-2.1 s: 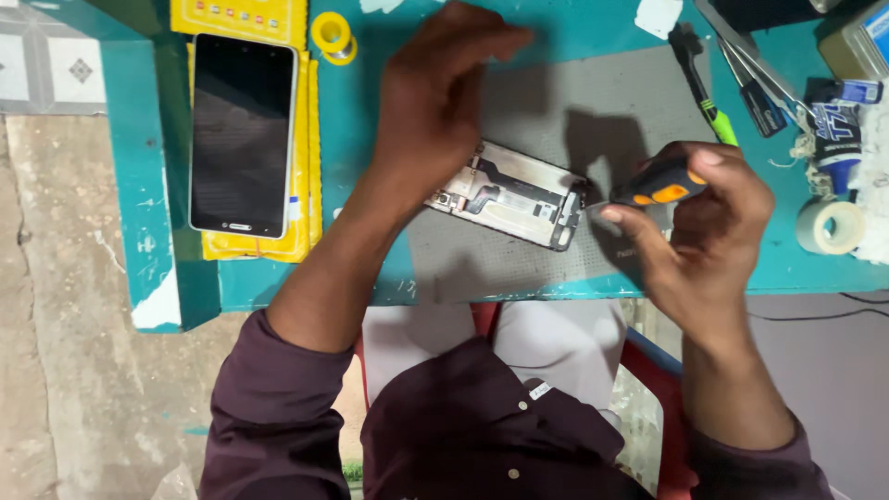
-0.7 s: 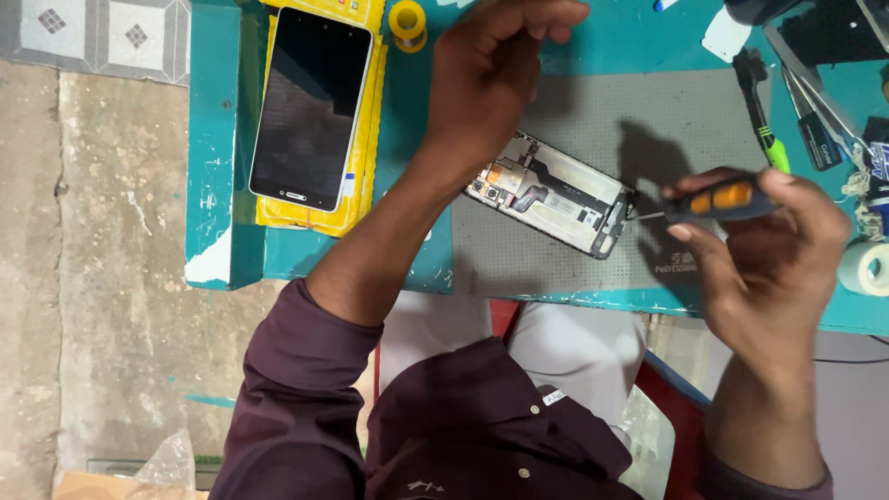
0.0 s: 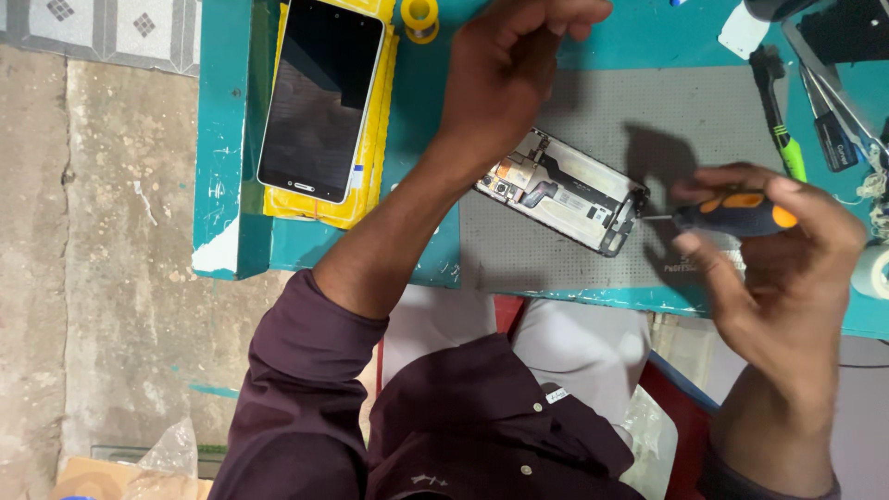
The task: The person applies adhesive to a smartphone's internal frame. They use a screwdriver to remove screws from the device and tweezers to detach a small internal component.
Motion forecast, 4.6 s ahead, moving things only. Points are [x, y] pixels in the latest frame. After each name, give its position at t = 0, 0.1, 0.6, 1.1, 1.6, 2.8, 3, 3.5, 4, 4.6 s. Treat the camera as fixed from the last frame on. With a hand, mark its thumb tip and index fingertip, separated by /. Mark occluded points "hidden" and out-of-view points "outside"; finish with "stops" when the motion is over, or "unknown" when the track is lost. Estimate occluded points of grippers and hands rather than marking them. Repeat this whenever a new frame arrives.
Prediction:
black and orange screwdriver: [725, 215] [726, 216] [732, 202] [733, 199] [731, 198] [712, 215] [709, 213] [703, 213] [693, 217] [695, 205]
left hand: [549, 36]/[594, 20] [552, 36]/[596, 18] [557, 28]/[588, 30] [557, 29]/[592, 27] [559, 43]/[597, 38] [577, 98]/[617, 95] [575, 99]/[613, 99] [577, 103]/[609, 103] [576, 105]/[609, 108] [566, 102]/[603, 103]
right hand: [667, 254]/[766, 192] [657, 250]/[768, 193] [684, 226]/[789, 181] [669, 243]/[777, 180] [686, 224]/[787, 174] [656, 225]/[784, 184] [653, 223]/[778, 185] [648, 227]/[767, 185] [644, 226]/[736, 191] [651, 228]/[747, 179]

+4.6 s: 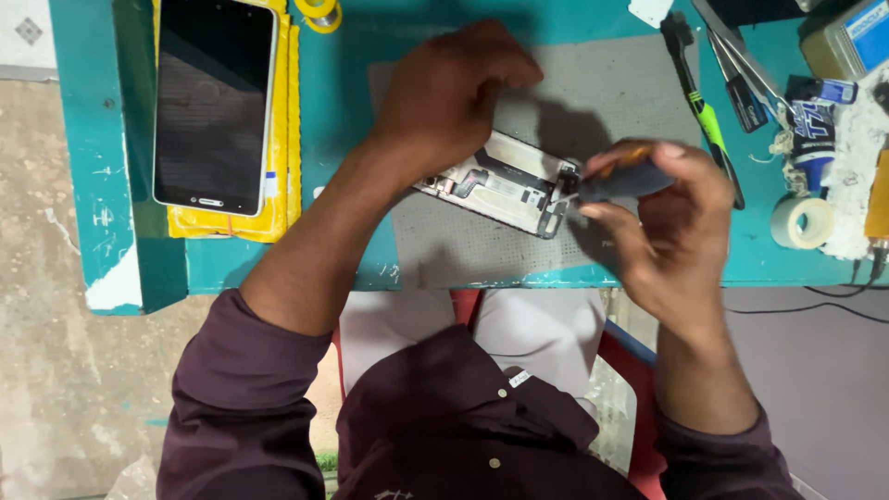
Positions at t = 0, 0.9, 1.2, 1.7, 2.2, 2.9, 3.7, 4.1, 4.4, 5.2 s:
black and orange screwdriver: [620, 179] [625, 193] [617, 185] [624, 181] [621, 170] [620, 181] [621, 174] [616, 184] [628, 165] [627, 160]
left hand: [489, 82]/[525, 80] [480, 60]/[523, 51] [537, 137]/[554, 120] [527, 249]/[560, 167] [535, 246]/[562, 166] [533, 237]/[546, 161] [530, 242]/[554, 156] [514, 248]/[547, 158] stops
right hand: [583, 206]/[662, 148] [577, 212]/[662, 156] [576, 219]/[655, 155] [583, 211]/[658, 146] [599, 206]/[658, 140] [577, 226]/[654, 160] [596, 208]/[662, 141] [582, 223]/[650, 152] [600, 203]/[671, 133] [589, 202]/[683, 134]

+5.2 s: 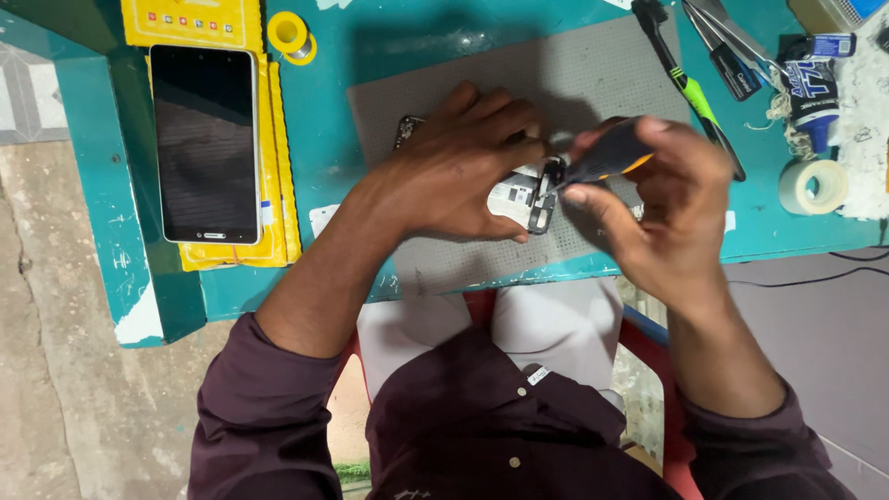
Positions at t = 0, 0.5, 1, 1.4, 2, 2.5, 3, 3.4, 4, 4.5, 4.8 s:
black and orange screwdriver: [604, 157] [650, 127] [613, 130] [613, 130] [613, 130] [613, 130] [615, 132] [647, 122] stops
long silver tweezers: [733, 33] [733, 33] [733, 33] [733, 33] [733, 33] [733, 33] [733, 33] [733, 33] [683, 174] [648, 271] [645, 268]
left hand: [513, 248]/[539, 159] [519, 238]/[542, 153] [533, 221]/[532, 132] [537, 236]/[531, 132] [526, 247]/[531, 132] [531, 246]/[531, 132] [528, 216]/[541, 134] [514, 217]/[534, 131] [505, 221]/[537, 139] stops
right hand: [575, 201]/[651, 128] [619, 158]/[694, 53] [572, 186]/[587, 162] [546, 201]/[574, 176] [547, 197]/[567, 170] [547, 195]/[569, 172] [600, 166]/[636, 140] [736, 94]/[745, 65] [774, 118]/[778, 109] [586, 247]/[623, 242] [582, 246]/[616, 236]

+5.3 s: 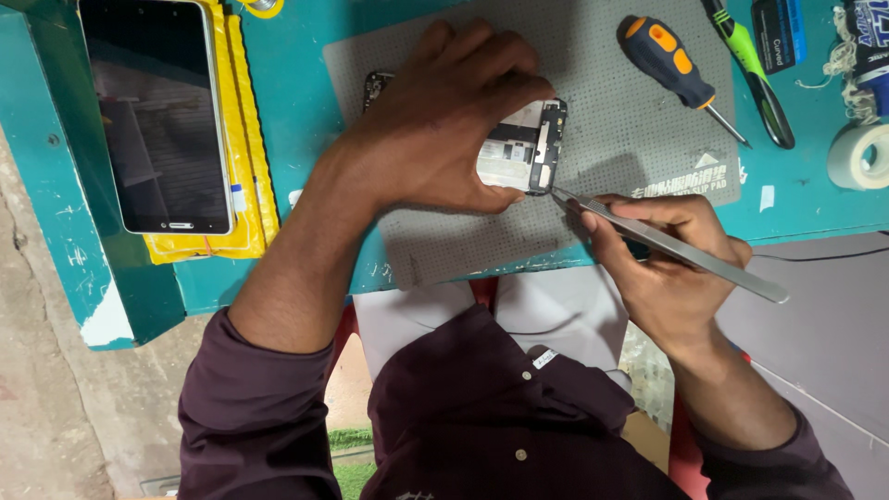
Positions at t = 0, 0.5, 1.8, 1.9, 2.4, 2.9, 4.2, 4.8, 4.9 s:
long silver tweezers: [674, 246] [681, 250] [673, 255] [672, 255] [657, 256] [669, 229] [590, 286] [585, 287] [582, 288]
left hand: [505, 189]/[540, 98] [508, 187]/[544, 95] [505, 189]/[540, 98] [506, 188]/[539, 98] [504, 194]/[539, 101] [500, 195]/[533, 111] [504, 193]/[536, 114] [498, 193]/[518, 121] [497, 193]/[521, 119]
right hand: [592, 213]/[629, 206] [599, 217]/[637, 217] [597, 217]/[638, 209] [595, 216]/[636, 206] [581, 216]/[624, 221] [585, 211]/[617, 212] [547, 240]/[569, 259] [556, 237]/[577, 249] [554, 235]/[576, 249]

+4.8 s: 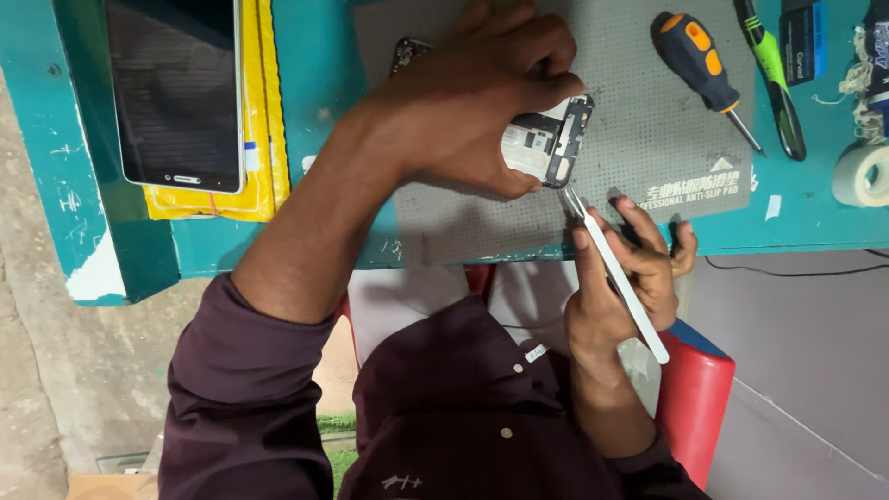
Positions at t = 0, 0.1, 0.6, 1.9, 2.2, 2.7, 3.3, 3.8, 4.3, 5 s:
long silver tweezers: [617, 274] [616, 274] [682, 241] [666, 263] [639, 270] [618, 273] [669, 309] [658, 298] [681, 284] [643, 286]
left hand: [527, 176]/[558, 102] [526, 176]/[561, 100] [522, 168]/[560, 99] [530, 173]/[557, 101] [524, 177]/[562, 97] [528, 174]/[565, 96] [538, 190]/[587, 78] [529, 177]/[582, 63] [518, 178]/[577, 74] [533, 188]/[589, 59]
right hand: [579, 226]/[601, 239] [577, 224]/[601, 239] [587, 203]/[619, 221] [583, 208]/[611, 230] [576, 206]/[602, 231] [575, 218]/[591, 234] [609, 234]/[637, 235] [599, 220]/[627, 218] [590, 214]/[624, 202] [598, 216]/[615, 211]

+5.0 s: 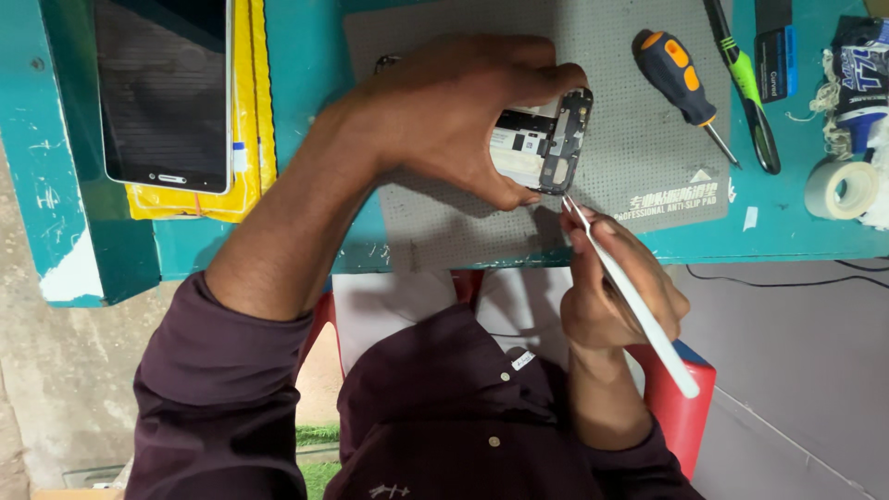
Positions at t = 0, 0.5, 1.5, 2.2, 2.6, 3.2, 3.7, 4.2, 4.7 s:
opened smartphone frame: [479, 125] [474, 124] [471, 123] [473, 131] [474, 128] [478, 109] [470, 70] [466, 73] [474, 66]
long silver tweezers: [631, 296] [668, 300] [605, 296] [663, 267] [640, 114] [646, 87] stops
left hand: [525, 199]/[580, 77] [516, 190]/[572, 86] [523, 198]/[562, 87] [517, 195]/[562, 96] [520, 205]/[559, 91] [528, 120]/[589, 85] [516, 104]/[565, 64] [522, 104]/[565, 68] [535, 87]/[589, 48]
right hand: [587, 227]/[604, 223] [576, 223]/[605, 210] [570, 220]/[584, 222] [605, 214]/[630, 201] [608, 135]/[642, 144] [652, 116]/[669, 88] [645, 113]/[663, 94] [645, 122]/[660, 94] [652, 119]/[665, 91]

